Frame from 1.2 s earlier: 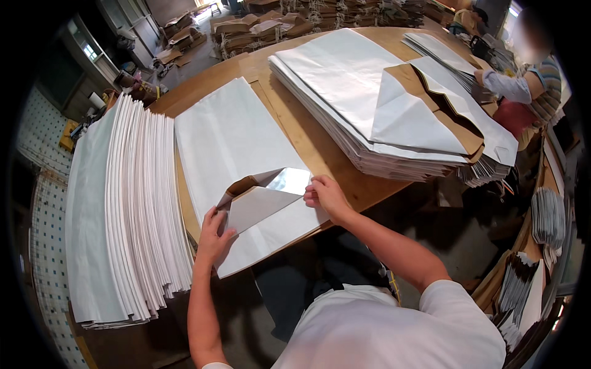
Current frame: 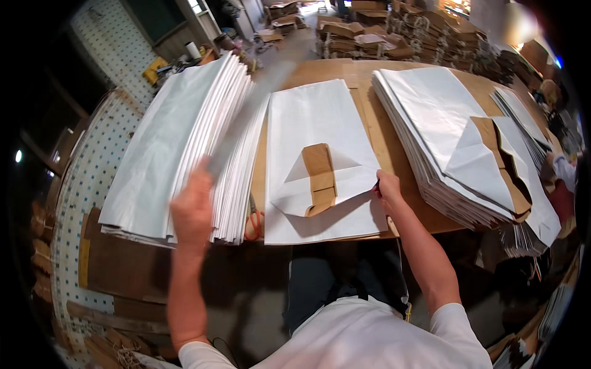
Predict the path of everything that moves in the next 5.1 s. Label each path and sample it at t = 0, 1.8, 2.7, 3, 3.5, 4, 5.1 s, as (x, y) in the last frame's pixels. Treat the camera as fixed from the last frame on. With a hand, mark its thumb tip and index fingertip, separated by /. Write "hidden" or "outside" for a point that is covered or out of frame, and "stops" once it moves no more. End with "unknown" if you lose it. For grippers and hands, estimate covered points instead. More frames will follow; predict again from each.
pointed metal template plate: (248, 118) (173, 160) stops
white paper sack with brown lining: (319, 148) (454, 126) (449, 126) stops
white paper sack with brown lining: (332, 227) (332, 227) (321, 168) (325, 165) (327, 166) (330, 154) (319, 148)
left hand: (205, 179)/(204, 159) (417, 162)/(414, 146) (269, 215)/(274, 206) (264, 216)/(271, 198) (261, 202)/(262, 194) (266, 198)/(268, 191) (272, 197)/(265, 193)
right hand: (377, 171)/(373, 180) (530, 146)/(529, 153) (385, 202)/(379, 190) (383, 205)/(379, 205) (379, 214)/(368, 198) (382, 206)/(374, 191) (379, 172)/(383, 166)

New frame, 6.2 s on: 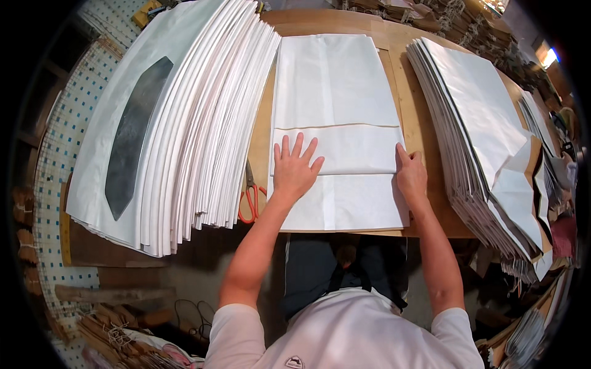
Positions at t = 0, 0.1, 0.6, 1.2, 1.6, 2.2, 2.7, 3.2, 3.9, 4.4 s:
left hand: (320, 161)/(314, 140) (320, 160)/(312, 139) (321, 157)/(300, 134) (322, 157)/(299, 133) (319, 157)/(297, 133) (313, 157)/(292, 133) (305, 157)/(290, 134) (316, 160)/(312, 139) (295, 163)/(289, 143) (330, 169)/(323, 147)
right hand: (406, 163)/(398, 146) (406, 163)/(398, 148) (407, 166)/(398, 148) (406, 163)/(397, 147) (349, 145)/(351, 125) (382, 147)/(396, 129) (355, 151)/(373, 132) (362, 151)/(378, 132) (357, 160)/(369, 139) unknown

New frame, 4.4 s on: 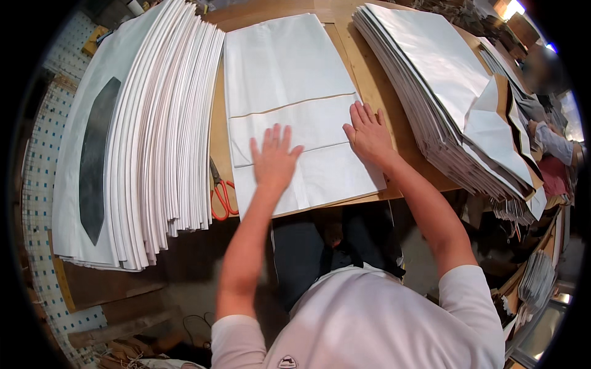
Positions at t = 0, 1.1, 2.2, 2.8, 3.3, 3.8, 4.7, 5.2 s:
white paper sack with brown lining: (288, 89) (287, 80) (295, 91) (299, 93) (304, 86) (316, 88) (296, 85) (290, 90)
left hand: (295, 148)/(283, 128) (274, 113)/(262, 93) (281, 130)/(274, 117) (335, 150)/(337, 143) (355, 143)/(354, 144) (348, 148)/(349, 137) (368, 139)/(369, 141) (325, 176)/(308, 175)

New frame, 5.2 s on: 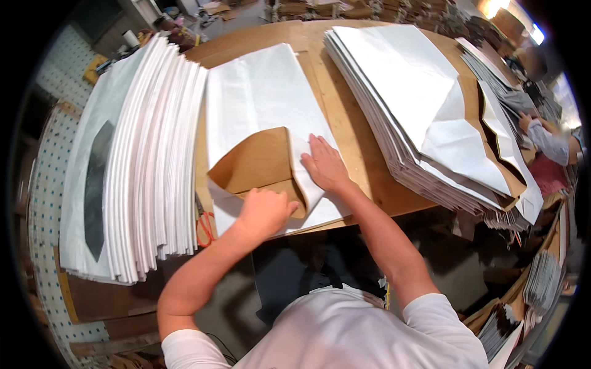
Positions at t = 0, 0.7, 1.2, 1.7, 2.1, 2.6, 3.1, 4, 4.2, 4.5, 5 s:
white paper sack with brown lining: (263, 125) (255, 130) (276, 124) (279, 122) (278, 123) (265, 125) (266, 126) (268, 128) (266, 127) (260, 133) (268, 135)
left hand: (295, 204)/(281, 203) (203, 181)/(224, 173) (210, 176)/(227, 171) (207, 175)/(224, 171) (209, 175)/(227, 172) (216, 175)/(232, 170) (216, 179)/(229, 175) (231, 173)/(239, 175) (228, 170)/(234, 168) (240, 178)/(236, 164) (258, 174)/(242, 159)
right hand: (306, 154)/(315, 136) (253, 184)/(248, 185) (240, 199)/(231, 196) (231, 199)/(226, 197) (227, 188)/(223, 188) (234, 174)/(235, 178) (231, 184)/(223, 187) (228, 196)/(225, 200) (227, 194)/(224, 197) (261, 177)/(255, 169) (312, 157)/(318, 135)

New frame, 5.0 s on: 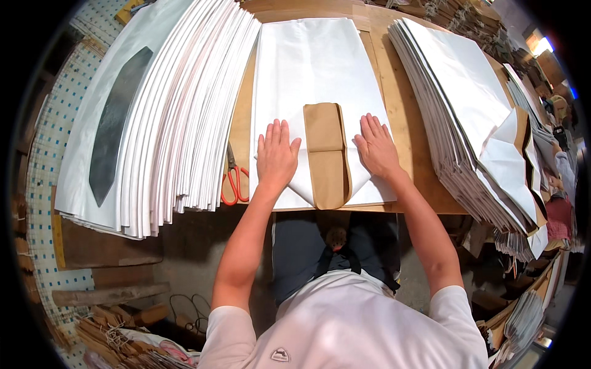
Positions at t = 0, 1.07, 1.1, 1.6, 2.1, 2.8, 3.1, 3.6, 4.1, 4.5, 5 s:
left hand: (298, 140)/(282, 122) (305, 144)/(303, 122) (308, 144)/(308, 122) (332, 162)/(345, 144) (332, 161)/(345, 145) (333, 161)/(347, 146) (332, 160)/(345, 145) (332, 162)/(341, 148) (336, 168)/(350, 147) (338, 161)/(349, 148) (339, 161)/(350, 149)
right hand: (357, 136)/(366, 116) (352, 140)/(362, 120) (352, 141)/(362, 120) (351, 141)/(362, 121) (333, 209)/(352, 181) (256, 212)/(268, 179) (317, 232)/(328, 196) (329, 133)/(339, 114) (297, 157)/(289, 140) (299, 133)/(298, 118) (310, 123)/(307, 114)

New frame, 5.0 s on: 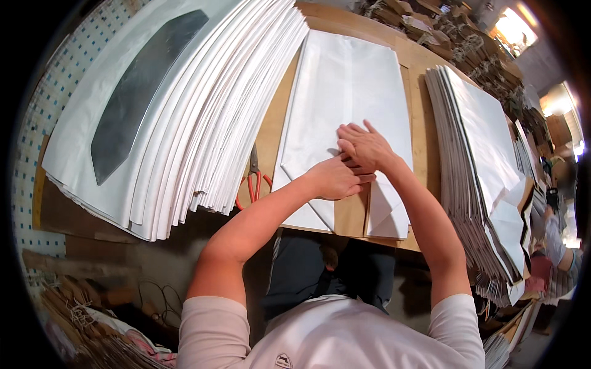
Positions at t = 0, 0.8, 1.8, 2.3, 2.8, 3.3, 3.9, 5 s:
pointed metal template plate: (140, 92) (140, 92) (128, 17) (354, 181) (347, 177) stops
white paper sack with brown lining: (346, 122) (347, 123) (354, 128) (366, 131) (365, 130) (365, 130) (361, 130) (349, 131)
left hand: (360, 189)/(371, 178) (322, 163)/(316, 139) (125, 46)/(101, 24) (327, 168)/(333, 151) (296, 171)/(295, 152) (297, 169)/(294, 150) (299, 170)/(298, 153) (301, 168)/(308, 152)
right hand: (343, 145)/(338, 134) (379, 182)/(392, 162) (367, 203)/(381, 186) (385, 208)/(393, 196) (376, 203)/(391, 190) (377, 202)/(393, 189) (378, 201)/(390, 186) (386, 198)/(389, 182)

